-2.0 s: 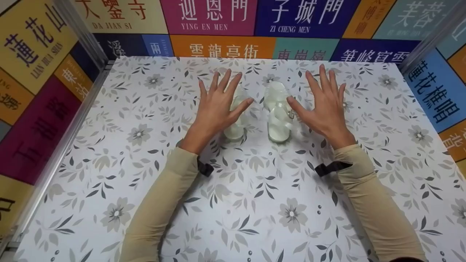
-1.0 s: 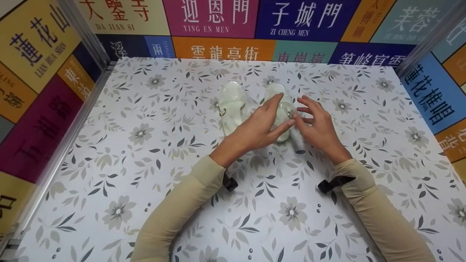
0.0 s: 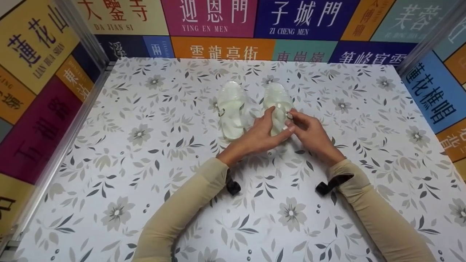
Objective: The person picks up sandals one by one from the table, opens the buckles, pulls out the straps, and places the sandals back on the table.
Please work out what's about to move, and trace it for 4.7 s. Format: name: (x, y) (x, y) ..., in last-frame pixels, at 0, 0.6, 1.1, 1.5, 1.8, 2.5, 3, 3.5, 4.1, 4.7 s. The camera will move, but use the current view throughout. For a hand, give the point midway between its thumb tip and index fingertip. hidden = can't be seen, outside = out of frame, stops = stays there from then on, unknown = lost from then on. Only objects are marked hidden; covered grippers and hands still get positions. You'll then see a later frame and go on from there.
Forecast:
pale green jelly sandal: (279, 114) (271, 122) (268, 131) stops
left hand: (286, 113) (283, 127) (280, 138) (287, 130) (286, 132) stops
right hand: (290, 114) (285, 128) (283, 136) (283, 136) (288, 138) stops

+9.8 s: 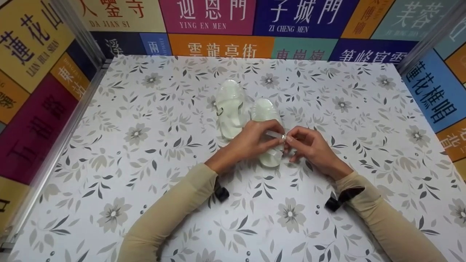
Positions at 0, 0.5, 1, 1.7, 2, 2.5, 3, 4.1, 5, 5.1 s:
pale green jelly sandal: (267, 132) (267, 132) (268, 133) (270, 133) (270, 132) (270, 133) (270, 132) (274, 104) stops
left hand: (287, 135) (289, 134) (284, 132) (282, 120) (276, 125) (273, 128) (276, 130) (282, 101) (254, 82) (245, 84)
right hand: (290, 138) (289, 133) (287, 136) (287, 134) (287, 133) (287, 129) (285, 129) (288, 103) (260, 98) (256, 103)

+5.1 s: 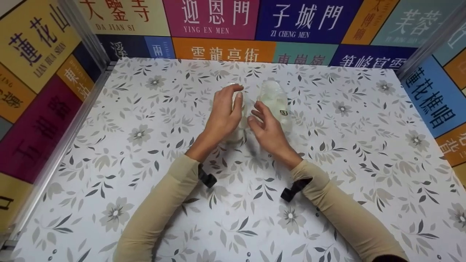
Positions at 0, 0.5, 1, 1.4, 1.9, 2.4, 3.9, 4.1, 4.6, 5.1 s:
pale green jelly sandal: (237, 119) (232, 113) (237, 115) (245, 125) (249, 131) stops
left hand: (247, 88) (231, 105) (239, 113) (245, 127) (242, 128) (241, 128) (247, 135) stops
right hand: (257, 105) (246, 115) (251, 123) (260, 134) (263, 129) (243, 127) (247, 134) stops

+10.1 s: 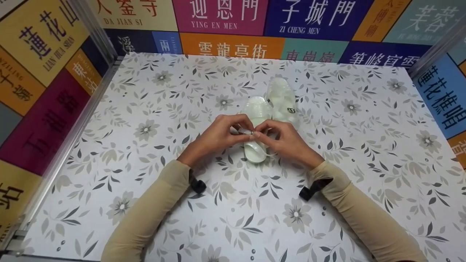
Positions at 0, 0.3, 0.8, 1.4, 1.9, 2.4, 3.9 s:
left hand: (258, 131) (259, 132) (258, 132) (260, 134) (258, 132) (257, 131) (252, 123)

